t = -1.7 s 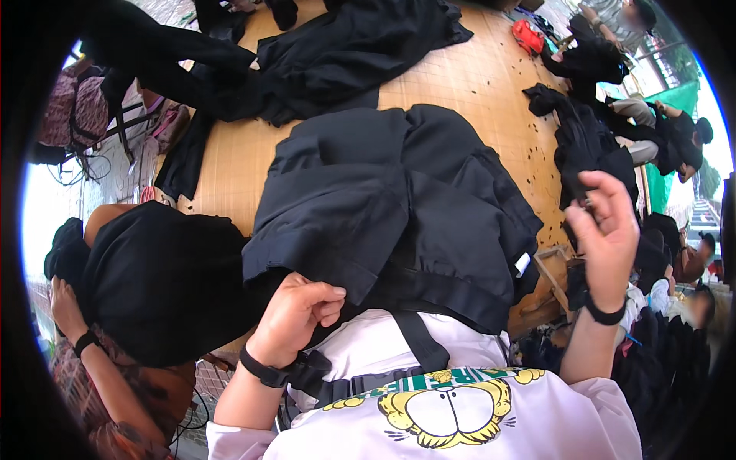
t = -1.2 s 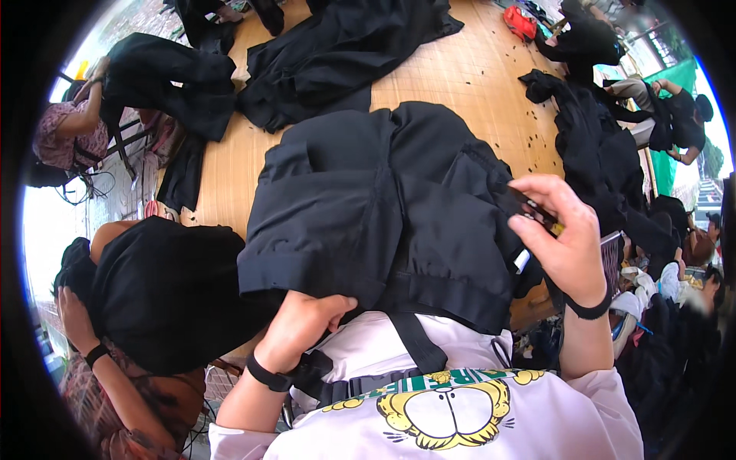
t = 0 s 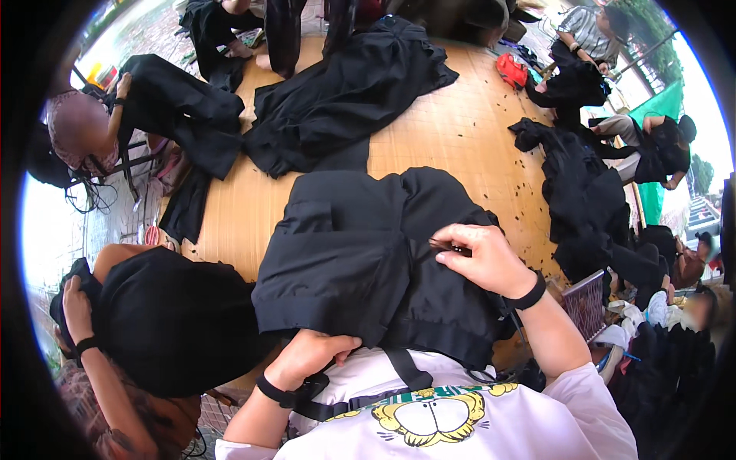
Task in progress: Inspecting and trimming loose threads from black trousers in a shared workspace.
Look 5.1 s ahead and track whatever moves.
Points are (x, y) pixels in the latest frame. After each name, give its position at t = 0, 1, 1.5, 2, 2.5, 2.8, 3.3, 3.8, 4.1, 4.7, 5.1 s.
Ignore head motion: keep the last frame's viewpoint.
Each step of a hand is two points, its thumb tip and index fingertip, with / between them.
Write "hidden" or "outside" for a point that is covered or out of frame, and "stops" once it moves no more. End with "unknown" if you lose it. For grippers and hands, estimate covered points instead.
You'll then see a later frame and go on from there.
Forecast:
black trousers: (379, 264) (412, 261) (413, 256) (394, 265) (398, 263) (411, 263) (414, 263) (407, 267) (391, 267) (393, 273) (411, 270)
black thread snips: (451, 246) (516, 238) (519, 259) (539, 273) (480, 302) hidden hidden hidden hidden hidden hidden
left hand: (354, 340)/(344, 356) (343, 339)/(340, 342) (342, 337)/(341, 334) (361, 332)/(348, 353) (345, 336)/(339, 349) (350, 335)/(344, 347) (342, 336)/(340, 339) (248, 312)/(261, 319) (246, 319)/(232, 278) (290, 317)/(300, 289) (318, 344)/(345, 324)
right hand: (441, 258)/(436, 241) (505, 244)/(502, 239) (505, 266)/(505, 263) (522, 273)/(525, 272) (478, 300)/(472, 285) (473, 318)/(458, 305) (469, 351)/(460, 338) (496, 344)/(477, 336) (486, 339)/(471, 327) (494, 330)/(484, 319) (538, 311)/(541, 300)

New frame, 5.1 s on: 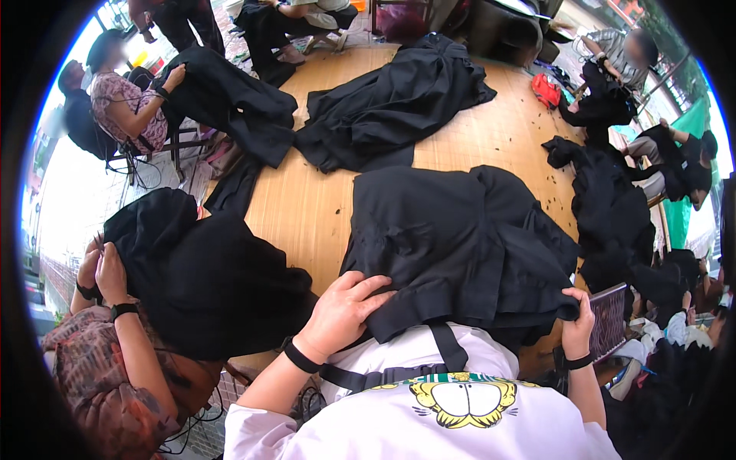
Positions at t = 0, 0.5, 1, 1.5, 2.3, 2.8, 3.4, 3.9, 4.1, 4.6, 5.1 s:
black trousers: (454, 253) (465, 256) (458, 248) (450, 246) (452, 254) (449, 217) (456, 218) (461, 246) (498, 100) (672, 91) (692, 290)
left hand: (363, 314)/(392, 295) (380, 322)/(405, 299) (394, 331)/(406, 315) (394, 325)/(409, 308) (369, 259)/(379, 239) (368, 250)/(386, 229) (374, 272)/(398, 239) (424, 300)/(432, 287) (390, 20)/(381, 24) unknown
right hand: (564, 305)/(567, 294) (571, 289)/(573, 273) (576, 286)/(576, 277) (562, 288)/(562, 277) (548, 291)/(550, 268) (532, 274)/(539, 260) (537, 272)/(543, 260) (560, 256)/(557, 244) (621, 116)/(619, 114) unknown

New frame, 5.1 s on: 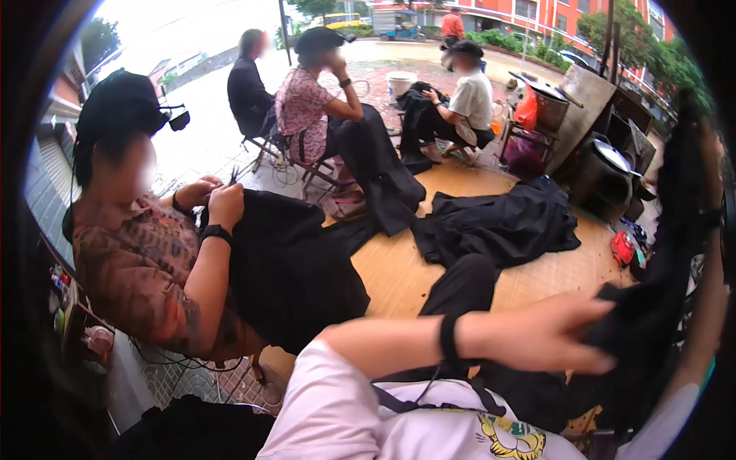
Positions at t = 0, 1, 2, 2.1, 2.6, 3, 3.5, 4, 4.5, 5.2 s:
black trousers: (650, 310) (469, 321) (472, 321) (471, 320) (470, 335) (493, 362) (474, 344) (467, 317) (469, 321) (462, 323)
left hand: (596, 368)/(600, 345) (396, 298)/(398, 300) (412, 283)/(417, 279) (411, 282)/(416, 278) (443, 280)/(445, 275) (396, 288)/(398, 296) (404, 293)/(409, 300) (419, 296)/(425, 293) (444, 295)/(449, 296) (441, 296)/(446, 296)

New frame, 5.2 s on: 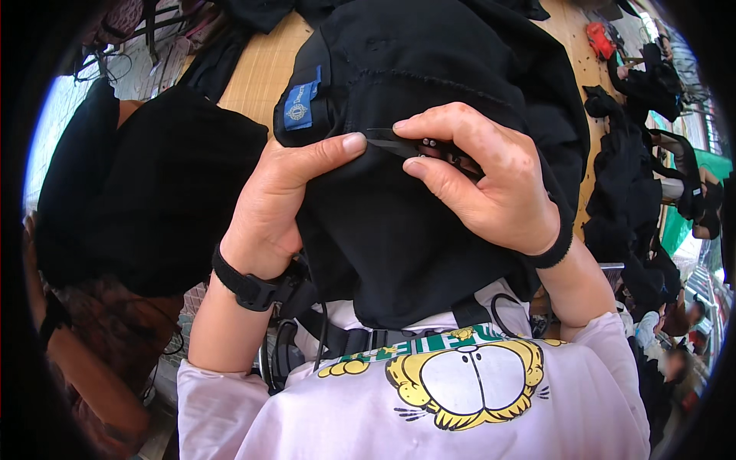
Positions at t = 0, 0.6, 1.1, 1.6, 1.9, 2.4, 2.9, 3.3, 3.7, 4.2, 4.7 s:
black trousers: (420, 190) (420, 180) (425, 182) (436, 146) (431, 140) (443, 147) (434, 143) (432, 139) (426, 149) (459, 157) (451, 152)
black thread snips: (428, 149) (436, 149) (425, 158) (429, 155) (489, 148) hidden hidden hidden hidden (342, 125) (335, 122)
left hand: (353, 138)/(365, 125) (355, 137)/(371, 128) (356, 132)/(374, 130) (357, 137)/(372, 118) (356, 161)/(365, 144) (343, 178)/(350, 162) (269, 119)/(286, 125) (273, 140)/(282, 126) (272, 138)/(282, 115) (319, 144)/(324, 118) (317, 149)/(321, 118)
right hand: (416, 164)/(414, 134) (430, 163)/(425, 135) (419, 174)/(414, 146) (426, 174)/(420, 144) (477, 160)/(479, 127) (555, 229)/(556, 241) (507, 255)/(507, 263) (506, 263)/(506, 270) (620, 230)/(603, 215) (337, 152)/(340, 109) (332, 141)/(329, 107)

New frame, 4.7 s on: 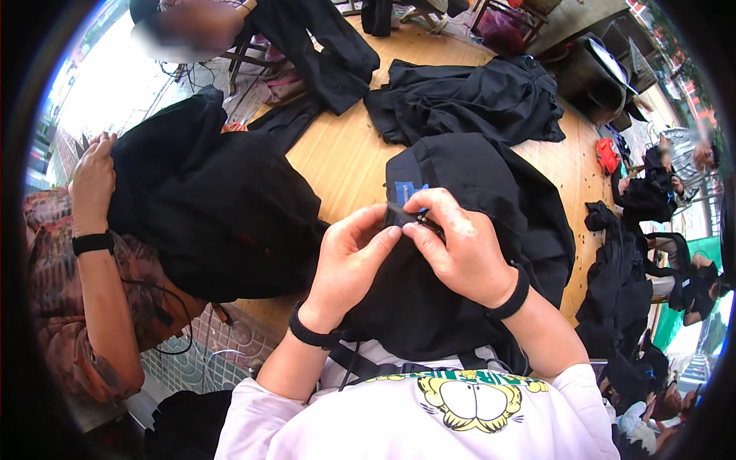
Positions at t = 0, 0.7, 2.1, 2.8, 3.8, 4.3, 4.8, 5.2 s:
black trousers: (471, 247) (468, 258) (437, 253) (439, 266) (507, 268) (536, 264) (554, 228) (599, 205)
black thread snips: (416, 217) (413, 203) hidden (516, 337) (606, 310) (620, 265) (642, 238) (648, 262)
left hand: (399, 230)/(401, 212) (399, 237)/(393, 195) (291, 237)/(302, 222) (249, 224)/(251, 210) (471, 155)/(473, 153) (454, 175)/(475, 151) (451, 169)/(454, 160) (487, 102)/(483, 94)
right hand: (411, 228)/(416, 208) (412, 214)/(417, 195) (505, 335)/(500, 333) (511, 331)/(513, 326) (600, 302)/(599, 302) (620, 261)/(618, 264) (642, 230)/(637, 229) (647, 253)/(644, 250)

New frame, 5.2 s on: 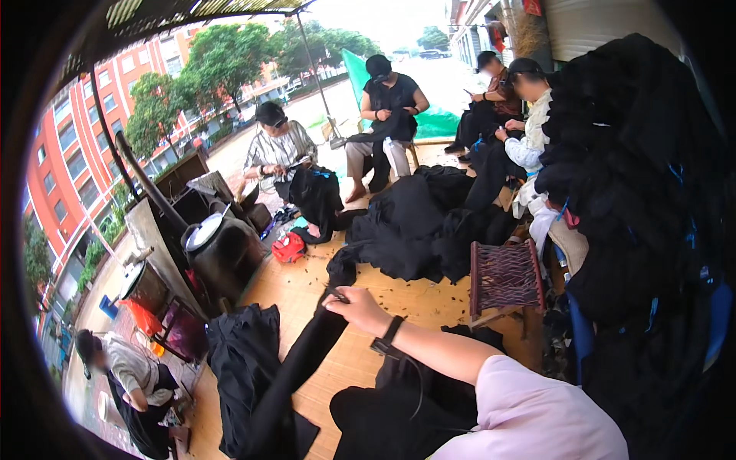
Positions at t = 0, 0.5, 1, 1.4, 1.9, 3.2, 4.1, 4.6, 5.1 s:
black trousers: (293, 379) (379, 456) (383, 456) (385, 443) (367, 446) (358, 447) (386, 438) (376, 459) outside
black thread snips: (338, 296) (450, 380) (442, 381) (441, 371) (440, 374) (424, 396) (412, 376) (441, 352) (383, 380)
left hand: outside/(233, 459) outside outside outside/(373, 458) (410, 430)/(411, 425) (403, 403)/(397, 398) (354, 422)/(355, 423) outside unknown
right hand: (327, 306)/(327, 304) (449, 397)/(446, 399) (437, 392)/(445, 387) (436, 379)/(445, 378) (436, 384)/(445, 381) (415, 403)/(422, 398) (404, 395)/(411, 389) (436, 366)/(439, 365) (374, 389)/(375, 387)

